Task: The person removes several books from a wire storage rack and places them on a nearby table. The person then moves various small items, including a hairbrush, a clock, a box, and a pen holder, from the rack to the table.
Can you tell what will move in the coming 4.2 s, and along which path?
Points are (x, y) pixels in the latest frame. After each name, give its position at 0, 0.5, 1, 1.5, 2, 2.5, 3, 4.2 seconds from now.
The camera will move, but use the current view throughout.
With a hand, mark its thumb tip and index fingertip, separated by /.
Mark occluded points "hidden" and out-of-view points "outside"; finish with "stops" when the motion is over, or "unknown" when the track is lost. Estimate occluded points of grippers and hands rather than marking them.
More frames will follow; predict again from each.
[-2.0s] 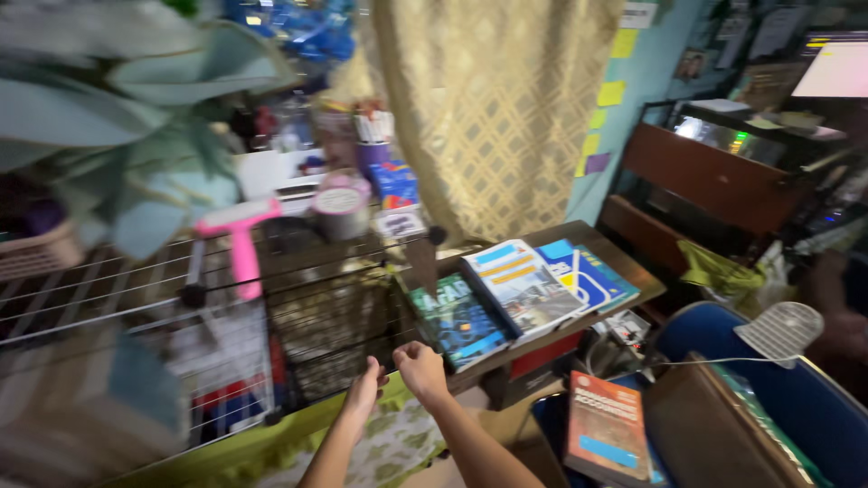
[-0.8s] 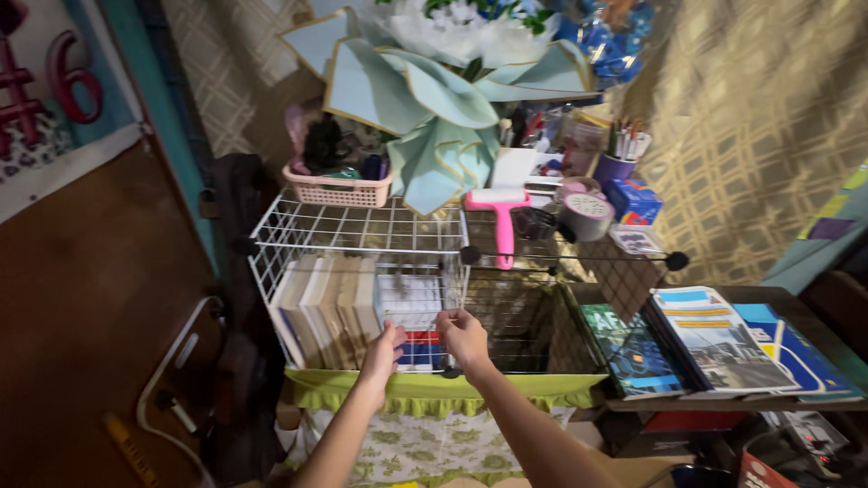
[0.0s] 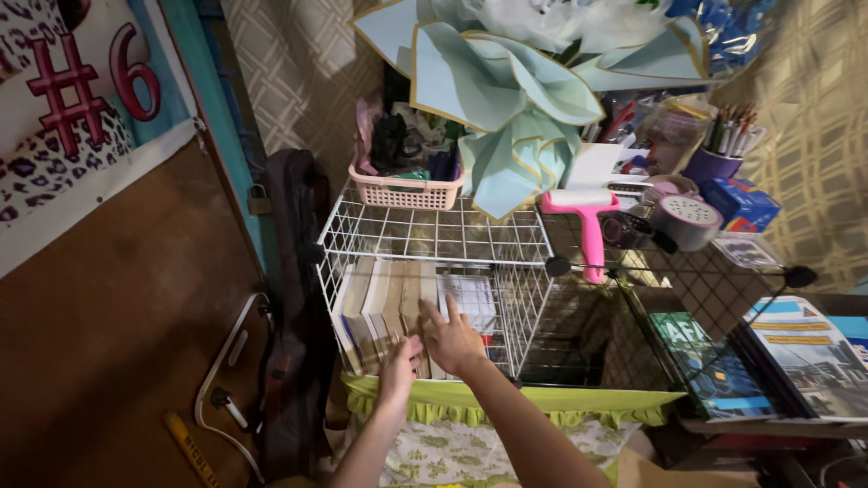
blue Business Combinations book: (429, 296) (439, 317) (453, 325) (457, 322) (456, 336) (464, 347) (473, 349) (671, 442)
left hand: (404, 341)/(414, 338) (409, 341)/(422, 340) (412, 351)/(422, 351) (411, 354)/(422, 353) (429, 333)/(416, 328) (440, 310)/(395, 299) (425, 308)/(407, 309) (603, 407)/(591, 413)
right hand: (427, 337)/(426, 300) (424, 325)/(453, 303) (454, 326)/(473, 286) (461, 318)/(476, 300) (463, 322)/(478, 305) (471, 330)/(487, 315) (481, 334)/(497, 323) (726, 413)/(705, 380)

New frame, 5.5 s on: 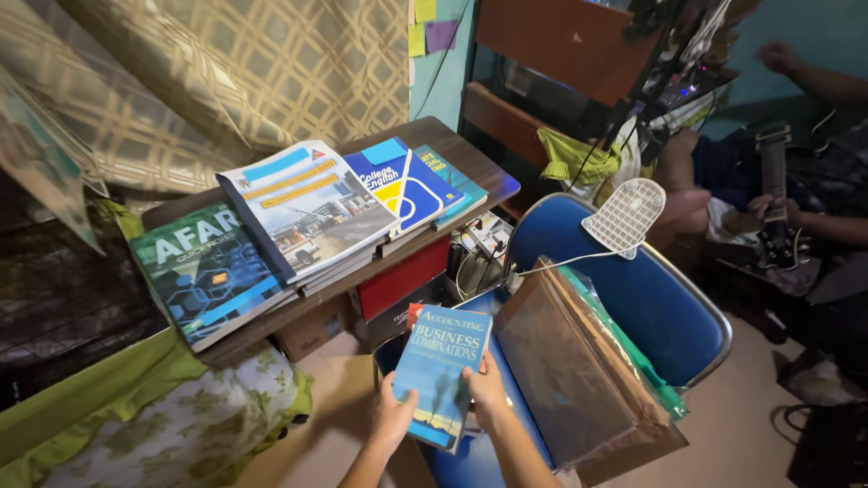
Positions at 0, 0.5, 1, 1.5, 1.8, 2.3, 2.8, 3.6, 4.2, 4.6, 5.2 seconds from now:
blue Business Combinations book: (442, 375) (452, 365) (448, 375) (459, 369) stops
left hand: (415, 391)/(392, 373) (422, 385)/(413, 363) (377, 373)/(386, 371) (177, 412)/(209, 402) outside/(17, 460) outside outside outside outside outside outside
right hand: (465, 371)/(472, 348) (470, 374)/(467, 368) (429, 374)/(431, 358) (189, 398)/(195, 394) outside outside outside outside outside outside outside

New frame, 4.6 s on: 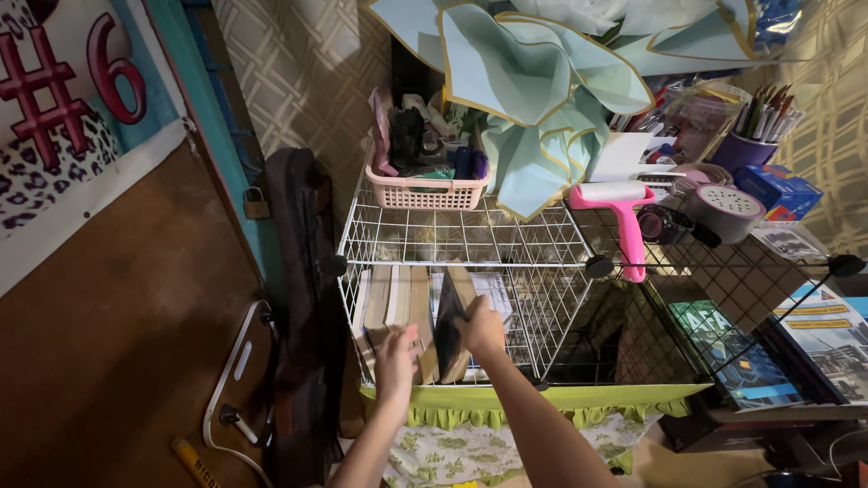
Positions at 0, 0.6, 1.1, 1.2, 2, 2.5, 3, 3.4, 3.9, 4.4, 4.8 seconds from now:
dark Pointers in Business Law book: (452, 325) (474, 323) (523, 375) (544, 387) outside outside outside outside outside stops
left hand: (404, 331)/(413, 326) (444, 325)/(445, 321) (479, 323)/(470, 319) (495, 329)/(487, 334) (585, 460)/(568, 481) outside outside outside outside (573, 456)/(567, 454) (567, 437)/(564, 440)
right hand: (455, 320)/(478, 308) (487, 313)/(507, 301) (549, 359)/(557, 342) (570, 368)/(575, 350) outside/(659, 482) outside outside outside outside (611, 471)/(608, 467) (626, 460)/(618, 458)

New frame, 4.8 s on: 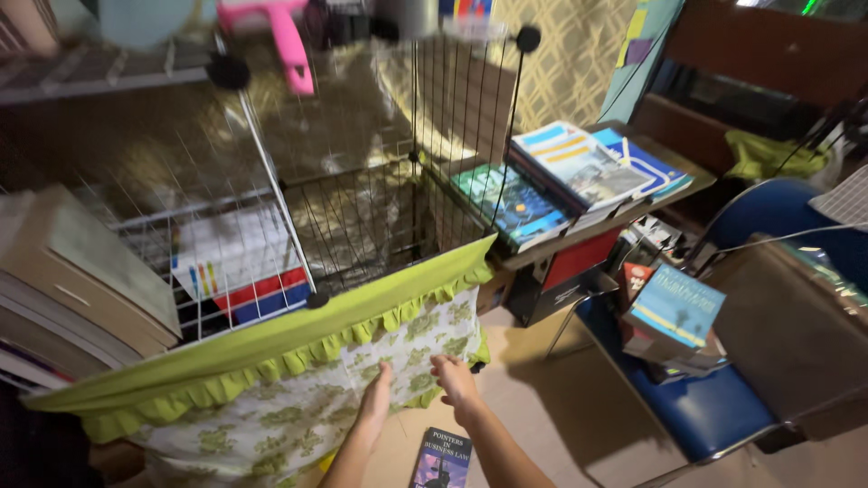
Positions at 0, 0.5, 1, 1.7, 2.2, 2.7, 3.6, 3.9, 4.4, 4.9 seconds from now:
pale Conceptual Framework book: (108, 271) (108, 271) (108, 271) (108, 271) (129, 275) (173, 288) (287, 355) (364, 378) (419, 422) (444, 444)
left hand: (384, 365)/(391, 370) (348, 353)/(366, 358) (244, 351)/(270, 341) (80, 385)/(129, 371) (62, 357)/(116, 347) (94, 357)/(140, 348) (233, 327)/(218, 329) (329, 356)/(327, 376) (392, 393)/(385, 420) (425, 421)/(414, 435)
right hand: (434, 359)/(432, 361) (396, 336)/(392, 337) (276, 321)/(281, 316) (65, 339)/(67, 272) (60, 278)/(115, 259) (186, 284)/(204, 241) (303, 324)/(303, 283) (396, 337)/(395, 308) (447, 377)/(456, 355) (468, 405)/(473, 391)

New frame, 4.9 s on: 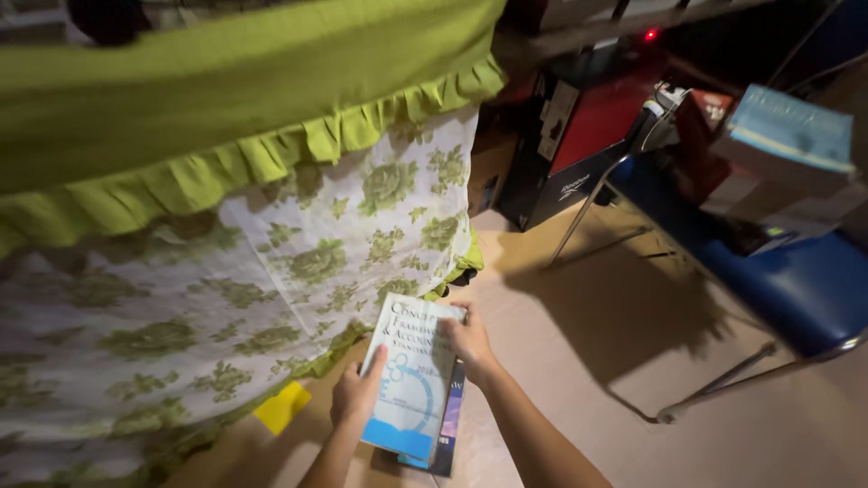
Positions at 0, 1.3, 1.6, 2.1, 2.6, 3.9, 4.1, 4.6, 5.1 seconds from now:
pale Conceptual Framework book: (411, 378) (413, 403) (429, 396) stops
white Romans and Government Accounting books: outside outside outside outside outside outside outside (76, 187) (17, 163)
left hand: (383, 350)/(369, 372) (390, 382)/(378, 373) (378, 343)/(378, 347) (359, 323)/(361, 330) (309, 274)/(324, 292) outside outside outside outside
right hand: (444, 322)/(450, 304) (447, 357)/(463, 339) (435, 339)/(444, 323) (411, 312)/(419, 305) (388, 243)/(392, 247) outside outside/(12, 47) (63, 124)/(144, 109) outside/(48, 58)

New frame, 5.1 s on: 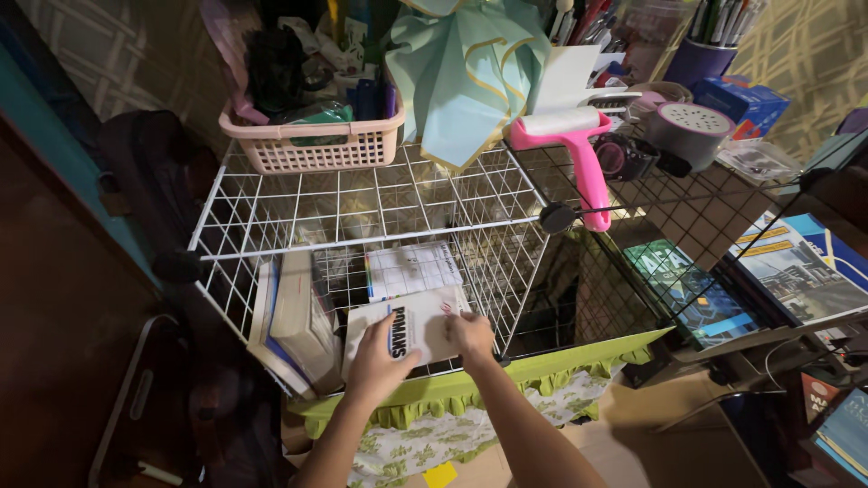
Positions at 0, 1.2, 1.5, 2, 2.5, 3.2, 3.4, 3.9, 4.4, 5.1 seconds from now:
white Romans and Government Accounting books: (407, 329) (394, 313) (393, 312) (387, 298) (462, 387) (649, 453) (653, 463) (583, 460) (554, 469) (537, 477)
left hand: (415, 350)/(388, 312) (410, 331)/(396, 298) (408, 332)/(392, 300) (405, 340)/(385, 305) (425, 346)/(409, 330) (578, 405)/(556, 414) (582, 410)/(555, 421) (548, 425)/(528, 447) (533, 450)/(520, 447) (522, 468)/(511, 454)
right hand: (449, 319)/(457, 317) (456, 314)/(464, 308) (424, 275)/(437, 284) (395, 304)/(416, 290) (485, 368)/(475, 318) (694, 427)/(684, 367) (712, 417)/(697, 384) (602, 457)/(593, 442) (561, 467)/(561, 457) (553, 466)/(550, 470)

